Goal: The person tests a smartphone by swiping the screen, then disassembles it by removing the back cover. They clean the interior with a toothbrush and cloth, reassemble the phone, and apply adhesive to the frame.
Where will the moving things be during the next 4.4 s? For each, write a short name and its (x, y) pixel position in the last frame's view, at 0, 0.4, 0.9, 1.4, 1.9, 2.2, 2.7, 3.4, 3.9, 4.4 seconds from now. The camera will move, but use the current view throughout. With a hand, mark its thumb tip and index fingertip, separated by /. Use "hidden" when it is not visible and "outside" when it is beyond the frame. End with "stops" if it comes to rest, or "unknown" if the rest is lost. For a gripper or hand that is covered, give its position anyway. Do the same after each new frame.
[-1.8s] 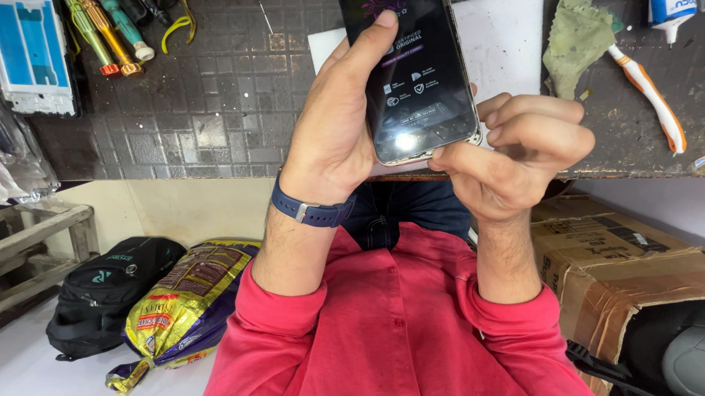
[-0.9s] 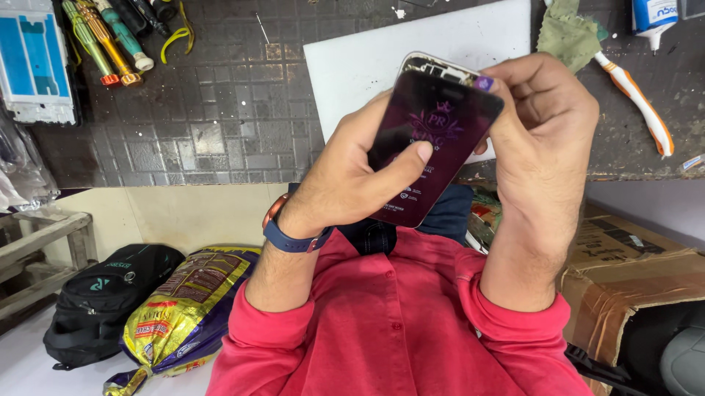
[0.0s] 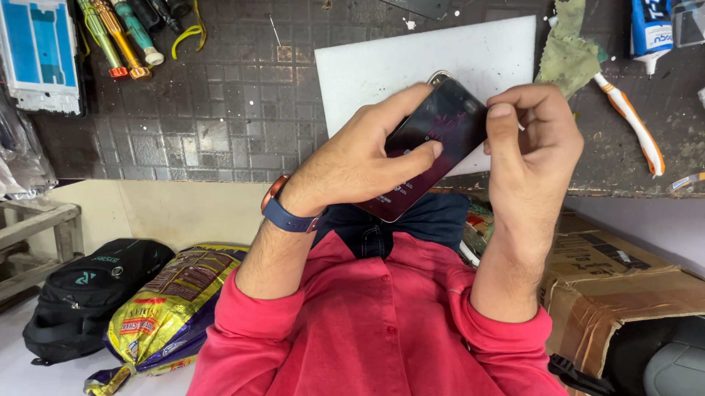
smartphone body with silver frame: (424, 145) (421, 144) (420, 140) (393, 91) (399, 97) (407, 99) (393, 105) (403, 111) stops
black phone display panel with printed film: (424, 150) (421, 147) (420, 141) (387, 90) (399, 99) (407, 101) (395, 108) (403, 113) stops
left hand: (436, 151)/(450, 104) (429, 138)/(424, 55) (417, 123)/(429, 74) (366, 60)/(394, 35) (375, 62)/(434, 61) (381, 53)/(441, 61) (373, 41)/(434, 68) (363, 35)/(443, 72) (368, 29)/(444, 69) (400, 86)/(449, 82)
right hand: (495, 103)/(496, 110) (486, 92)/(489, 99) (525, 91)/(510, 88) (510, 118)/(496, 113) (494, 116)/(488, 111) (497, 122)/(486, 112) (505, 127)/(491, 112) (508, 128)/(496, 114) (427, 196)/(421, 135) (515, 172)/(494, 109)

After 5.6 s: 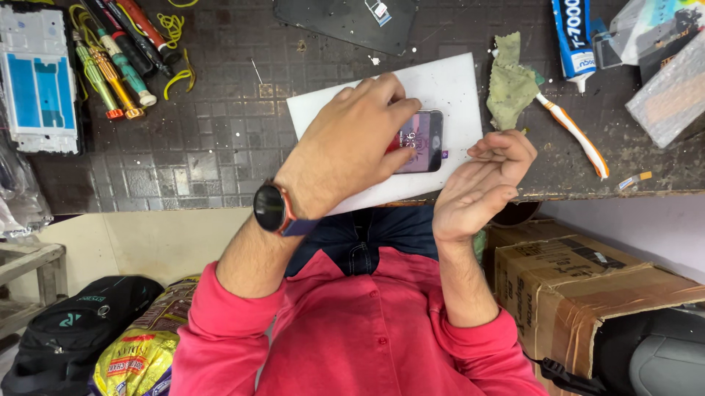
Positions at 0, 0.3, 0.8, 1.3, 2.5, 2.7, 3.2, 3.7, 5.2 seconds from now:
smartphone body with silver frame: (386, 142) (380, 144) (372, 144) (370, 148) (377, 148) stops
black phone display panel with printed film: (391, 142) (386, 144) (373, 144) stops
blue and white T-7000 glue tube: (573, 33) (573, 33) (573, 33) (573, 33) (573, 33) (573, 33) (623, 29) (525, 212) (502, 269)
left hand: (410, 155)/(415, 109) (394, 182)/(408, 111) (389, 182)/(369, 108) (362, 190)/(317, 109) (371, 178)/(357, 112) (371, 180)/(357, 114) (374, 179)/(357, 110) (432, 247)/(422, 203) (415, 259)/(403, 258)
right hand: (514, 187)/(491, 138) (512, 188)/(489, 141) (448, 150)/(464, 135) (431, 153)/(445, 155) (448, 150)/(470, 137) (543, 116)/(568, 105) (630, 67)/(641, 53) (475, 229)/(499, 194) (464, 277)/(486, 254)

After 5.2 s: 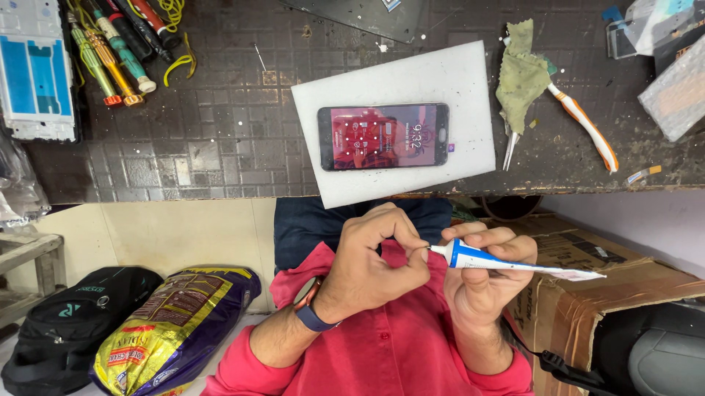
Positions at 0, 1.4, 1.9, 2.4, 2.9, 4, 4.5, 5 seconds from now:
black phone display panel with printed film: (383, 136) (383, 136) (383, 136) (383, 136) (386, 140) (410, 131) (358, 143) (349, 154)
blue and white T-7000 glue tube: (512, 264) (518, 220) (521, 208) (486, 155) (467, 144) (533, 128) (583, 170) (553, 171)
left hand: (421, 252)/(409, 251) (251, 165)/(260, 184) (367, 203)/(298, 111) (365, 204)/(313, 112) (382, 204)/(331, 100) (408, 175)/(420, 73) (359, 189)/(346, 91) (353, 193)/(339, 93)
right hand: (471, 271)/(494, 248) (520, 236)/(504, 220) (489, 210)/(493, 184) (471, 157)/(482, 139) (456, 151)/(475, 144) (525, 128)/(496, 132) (602, 189)/(546, 163) (561, 174)/(540, 154)

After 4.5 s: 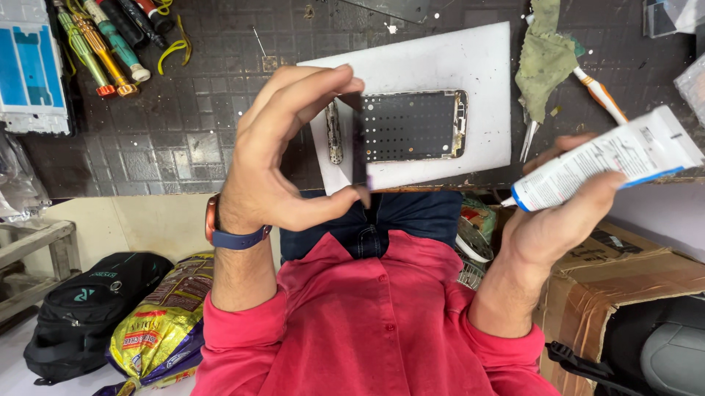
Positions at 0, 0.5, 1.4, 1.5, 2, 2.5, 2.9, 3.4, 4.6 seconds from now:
black phone display panel with printed film: (352, 137) (344, 149) (395, 145) (387, 144) (372, 142) stops
blue and white T-7000 glue tube: (604, 163) (569, 163) (537, 159) (541, 159) (510, 87) (543, 81) (546, 78) (472, 131) (411, 151)
left hand: (357, 185)/(339, 80) (351, 189)/(332, 82) (379, 191)/(408, 95) (380, 188)/(401, 90) (365, 188)/(373, 86) (366, 187)/(372, 88) (363, 188)/(369, 86) (362, 187)/(364, 87) (370, 189)/(368, 89)
right hand: (624, 183)/(562, 153) (578, 166)/(555, 143) (535, 163)/(526, 141) (536, 160)/(528, 138) (577, 94)/(499, 71) (593, 81)/(522, 83) (559, 81)/(523, 74) (485, 113)/(459, 111) (436, 148)/(414, 126)

